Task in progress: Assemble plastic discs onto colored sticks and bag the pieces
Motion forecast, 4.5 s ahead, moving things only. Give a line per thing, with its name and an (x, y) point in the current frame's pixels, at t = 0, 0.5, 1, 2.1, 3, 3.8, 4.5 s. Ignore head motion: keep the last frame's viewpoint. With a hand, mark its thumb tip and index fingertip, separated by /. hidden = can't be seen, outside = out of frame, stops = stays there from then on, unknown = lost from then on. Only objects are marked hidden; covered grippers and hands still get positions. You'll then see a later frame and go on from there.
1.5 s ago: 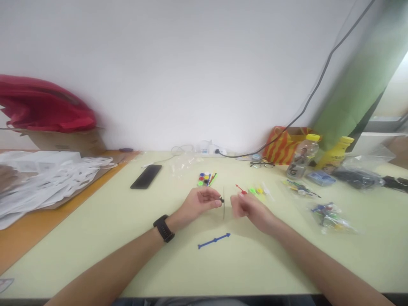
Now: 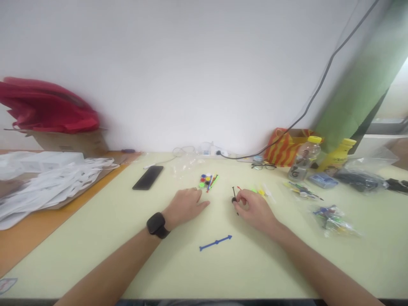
black arrow stick with disc: (235, 200) (231, 197) hidden (243, 196) stops
blue arrow stick: (216, 242) (216, 242) (216, 242) (223, 217) (225, 206) stops
left hand: (208, 201)/(197, 205) (212, 203)/(205, 208) (218, 198)/(209, 212) (219, 194)/(220, 201) (225, 203)/(232, 203) (224, 210)/(229, 208) (220, 202)/(222, 200)
right hand: (237, 204)/(240, 206) (233, 211)/(230, 210) (235, 207)/(232, 210) (227, 221)/(225, 224) (230, 208)/(225, 205) (227, 208)/(228, 210) (233, 201)/(229, 191)

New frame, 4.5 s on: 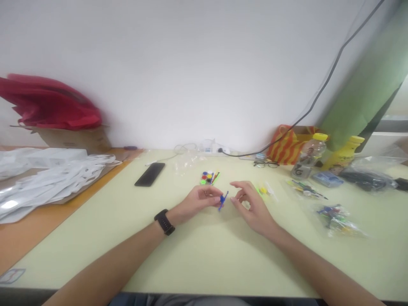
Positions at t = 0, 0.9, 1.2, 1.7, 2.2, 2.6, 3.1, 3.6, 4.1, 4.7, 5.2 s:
blue arrow stick: (223, 201) (225, 202) (225, 204) (224, 203) (225, 202) (224, 201) (224, 199) (226, 204) (225, 201) (227, 205) (235, 196)
blue plastic disc: (222, 200) (223, 202) (224, 203) (222, 202) (223, 201) (223, 201) (222, 198) (225, 203) (223, 201) (226, 204) (235, 197)
left hand: (221, 199)/(223, 197) (223, 203)/(223, 199) (223, 207)/(224, 201) (223, 203)/(224, 200) (222, 202)/(223, 199) (223, 202)/(222, 199) (222, 200)/(222, 197) (224, 205)/(224, 201) (223, 202)/(223, 199) (225, 207)/(226, 203) (205, 184)/(205, 179)
right hand: (234, 198)/(231, 188) (227, 208)/(231, 213) (227, 208)/(230, 213) (228, 209)/(222, 205) (231, 207)/(224, 193) (234, 204)/(234, 182) (231, 205)/(246, 217) (228, 207)/(231, 213) (233, 207)/(248, 221) (228, 209)/(231, 213) (237, 201)/(241, 205)

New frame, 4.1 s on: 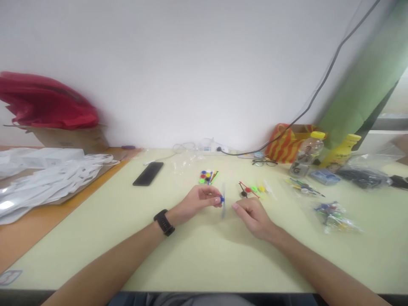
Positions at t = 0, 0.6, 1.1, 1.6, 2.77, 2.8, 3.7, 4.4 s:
blue arrow stick: (224, 200) (226, 204) (234, 195) stops
blue plastic disc: (222, 200) (224, 203) (233, 196) stops
clear plastic bag: (187, 161) (187, 161) (187, 161) (187, 162) (207, 177) (209, 178) (214, 189) (215, 229)
left hand: (222, 201)/(222, 198) (224, 205)/(224, 201) (204, 183)/(204, 178) (192, 181)/(186, 176) (196, 174)/(194, 176) (197, 175)/(195, 177) (205, 178)/(196, 174) (218, 193)/(221, 196)
right hand: (232, 205)/(246, 219) (227, 208)/(230, 212) (236, 200)/(240, 203) (237, 196)/(236, 185) (236, 199)/(237, 191) (236, 199)/(237, 192) (237, 188)/(236, 186) (231, 202)/(231, 203)

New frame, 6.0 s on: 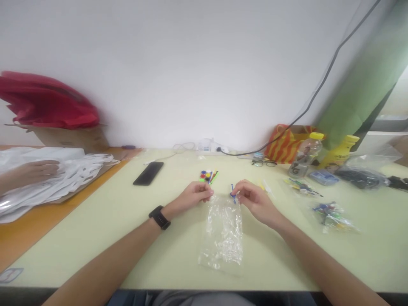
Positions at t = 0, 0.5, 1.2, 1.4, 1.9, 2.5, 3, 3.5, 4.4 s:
blue arrow stick: (233, 195) (233, 195) (233, 195) (233, 195) (233, 195) (233, 195) (233, 195) (233, 197) (245, 180)
blue plastic disc: (233, 196) (233, 196) (233, 196) (233, 196) (233, 196) (233, 196) (233, 196) (233, 196) (246, 181)
clear plastic bag: (222, 233) (224, 221) (221, 203) (225, 207) (224, 210) (223, 207) (225, 202) (210, 174) (218, 201)
left hand: (215, 192)/(209, 198) (211, 185)/(208, 191) (194, 176)/(192, 183) (207, 187)/(206, 177) (225, 235)/(231, 190) (223, 227)/(226, 187) (220, 225)/(223, 186) (202, 181)/(219, 180) (216, 218)/(218, 187)
right hand: (238, 196)/(234, 197) (239, 187)/(236, 184) (236, 206)/(233, 176) (237, 200)/(233, 178) (233, 208)/(230, 185) (232, 207)/(232, 186) (240, 190)/(239, 180) (242, 196)/(231, 194) (251, 180)/(250, 183)

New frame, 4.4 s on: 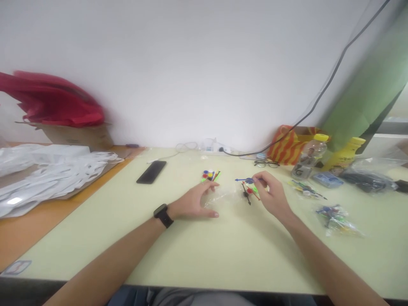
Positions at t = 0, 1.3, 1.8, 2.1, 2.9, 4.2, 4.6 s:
black arrow stick with disc: (246, 195) hidden hidden hidden (241, 188) (212, 188) (208, 195)
blue arrow stick: (248, 180) (231, 195) (229, 200) (224, 203) (212, 199) (206, 200) (205, 200)
blue plastic disc: (249, 181) (232, 196) (229, 201) (226, 203) hidden hidden hidden
clear plastic bag: (221, 201) (229, 205) (228, 209) (230, 211) (215, 188) (212, 183) (212, 182)
left hand: (218, 217)/(220, 187) (222, 229)/(229, 195) (224, 222)/(231, 198) (221, 242)/(233, 198) (217, 196)/(226, 187) (214, 193)/(223, 184) (213, 189)/(221, 182)
right hand: (254, 180)/(252, 184) (244, 193)/(241, 195) (241, 196)/(240, 193) (237, 198)/(236, 196) (244, 192)/(239, 187) (227, 166)/(228, 166) (248, 170)/(242, 169)

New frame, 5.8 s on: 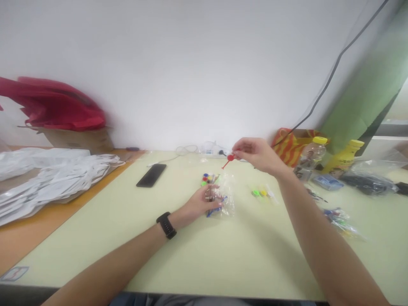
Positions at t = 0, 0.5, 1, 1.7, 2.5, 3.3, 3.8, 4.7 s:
blue arrow stick: (216, 208) (220, 201) (217, 202) (218, 199) hidden hidden hidden hidden
clear plastic bag: (222, 196) (222, 199) (220, 198) (218, 196) (217, 196) (216, 191) stops
red arrow stick with disc: (230, 158) (233, 179) (226, 199) (221, 202) (221, 202) (221, 202) (222, 198) (222, 202)
green arrow stick with disc: (256, 193) (256, 193) (256, 193) (243, 158) (224, 190) (223, 195) (223, 191) (224, 195)
right hand: (233, 154)/(234, 154) (234, 168)/(227, 169) (249, 167)/(244, 167) (248, 154)/(246, 154) (232, 173)/(223, 174) (263, 182)/(261, 182) (262, 186)/(258, 185) (269, 199)/(269, 194)

